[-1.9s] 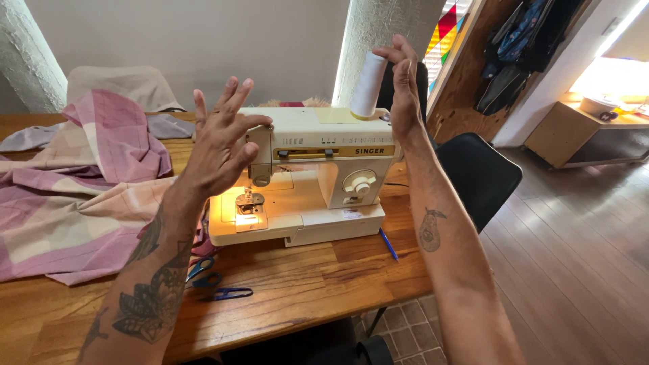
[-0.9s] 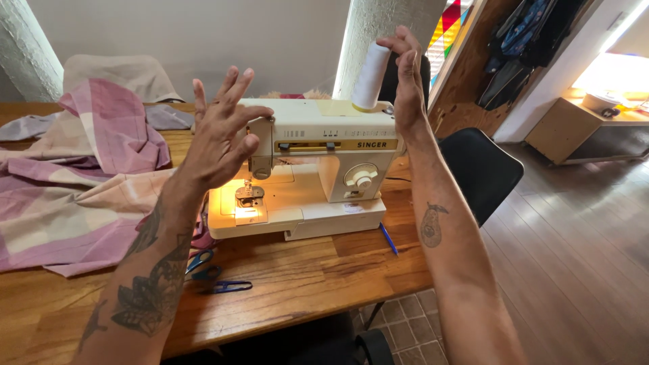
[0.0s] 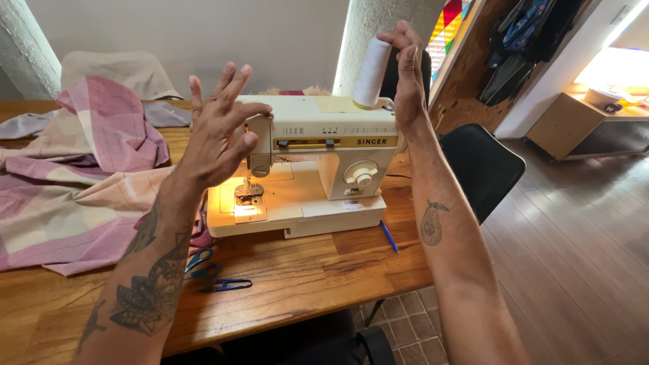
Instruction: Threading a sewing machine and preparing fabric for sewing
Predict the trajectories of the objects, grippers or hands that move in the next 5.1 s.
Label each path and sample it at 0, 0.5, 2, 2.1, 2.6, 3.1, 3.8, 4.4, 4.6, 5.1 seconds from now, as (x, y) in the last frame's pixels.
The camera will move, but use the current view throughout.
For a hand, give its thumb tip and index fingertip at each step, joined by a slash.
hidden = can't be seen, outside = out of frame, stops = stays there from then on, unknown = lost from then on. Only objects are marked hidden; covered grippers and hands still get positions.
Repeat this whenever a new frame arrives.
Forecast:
left hand: (256, 135)/(273, 113) (256, 135)/(273, 113) (257, 135)/(271, 112) (255, 136)/(271, 112) (258, 140)/(271, 112) (254, 147)/(270, 108) (247, 145)/(265, 110) (260, 134)/(272, 112) (265, 133)/(272, 111) (247, 131)/(271, 112)

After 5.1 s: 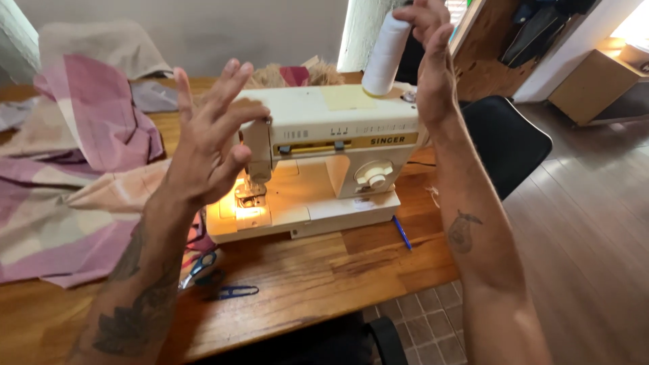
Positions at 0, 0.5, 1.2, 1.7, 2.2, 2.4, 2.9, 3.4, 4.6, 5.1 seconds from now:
left hand: (247, 150)/(273, 115) (261, 151)/(277, 116) (257, 154)/(274, 115) (256, 154)/(273, 117) (255, 155)/(273, 117) (258, 156)/(273, 116) (256, 155)/(273, 116) (256, 154)/(273, 116) (256, 154)/(266, 113) (261, 157)/(267, 112)
right hand: (449, 33)/(394, 17) (456, 33)/(404, 19) (458, 31)/(404, 18) (457, 30)/(402, 16) (460, 32)/(402, 17) (461, 31)/(403, 16) (460, 31)/(403, 16) (461, 30)/(403, 16) (414, 41)/(401, 17) (431, 28)/(403, 20)

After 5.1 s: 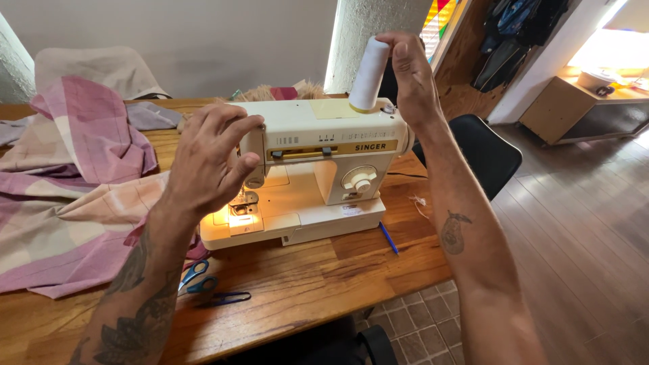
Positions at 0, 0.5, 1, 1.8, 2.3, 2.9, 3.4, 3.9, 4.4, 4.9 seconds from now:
right hand: (400, 48)/(377, 43) (418, 46)/(377, 40) (388, 48)/(375, 41) (373, 57)/(376, 40) (373, 59)/(375, 40) (372, 57)/(377, 41) stops

